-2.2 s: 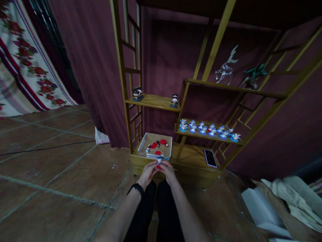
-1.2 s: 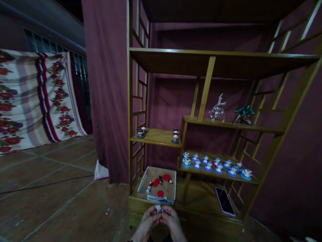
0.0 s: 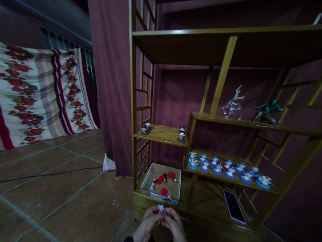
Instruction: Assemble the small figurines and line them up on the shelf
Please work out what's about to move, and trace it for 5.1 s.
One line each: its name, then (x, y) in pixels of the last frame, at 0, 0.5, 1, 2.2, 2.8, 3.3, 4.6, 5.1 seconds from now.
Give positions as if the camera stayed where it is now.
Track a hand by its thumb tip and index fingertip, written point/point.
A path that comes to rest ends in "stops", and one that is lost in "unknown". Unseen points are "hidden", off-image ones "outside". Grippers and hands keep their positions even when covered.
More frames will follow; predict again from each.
right hand: (165, 215)/(164, 212) (167, 216)/(166, 211) (167, 214)/(167, 208) (165, 215)/(167, 208) (166, 214)/(167, 209) (166, 214)/(166, 208) (170, 214)/(170, 208) (167, 215)/(167, 210)

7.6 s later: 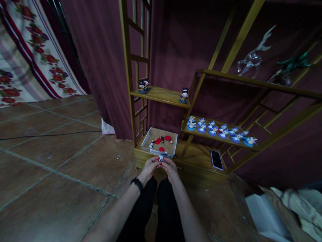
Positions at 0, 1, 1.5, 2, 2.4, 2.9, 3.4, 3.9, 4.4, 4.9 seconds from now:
white fox-eared figurine with red base: (162, 159) (161, 159) (162, 159) (161, 159) (161, 160) (163, 160) (163, 159) (161, 162) (158, 162) (157, 164)

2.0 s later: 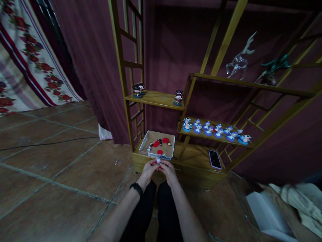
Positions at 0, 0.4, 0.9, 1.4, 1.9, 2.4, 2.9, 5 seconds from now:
white fox-eared figurine with red base: (158, 162) (159, 163) (160, 162) (160, 162) (159, 165) (156, 165) (155, 167) (167, 92)
left hand: (161, 166)/(160, 161) (161, 167)/(160, 162) (160, 165)/(161, 161) (162, 168)/(162, 161) (162, 169)/(159, 163) (161, 170)/(158, 163) (160, 172)/(158, 165) (169, 98)/(167, 94)
right hand: (161, 164)/(160, 162) (161, 164)/(160, 162) (163, 164)/(162, 161) (164, 165)/(162, 161) (162, 166)/(160, 163) (164, 165)/(162, 163) (158, 168)/(158, 165) (172, 160)/(168, 163)

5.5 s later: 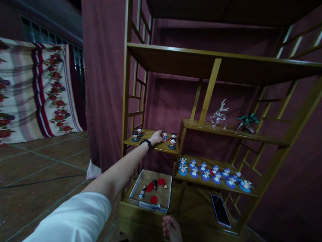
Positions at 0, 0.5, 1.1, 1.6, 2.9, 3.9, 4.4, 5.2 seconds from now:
round red figurine base: (153, 200) (153, 200) (153, 200) (153, 200) (153, 200) (153, 200) (155, 198) (146, 190)
left hand: (166, 141)/(165, 132) (166, 141)/(163, 131) (166, 141)/(163, 131) (166, 141)/(164, 131) (166, 137)/(161, 128) (143, 181)/(143, 180) (144, 180)/(145, 177) (146, 184)/(146, 183)
right hand: (168, 218)/(164, 222) (168, 218)/(163, 222) (167, 218)/(163, 221) (168, 218)/(163, 221) (169, 218)/(164, 221) (162, 198)/(159, 196) (156, 202)/(157, 193) (147, 190)/(146, 188)

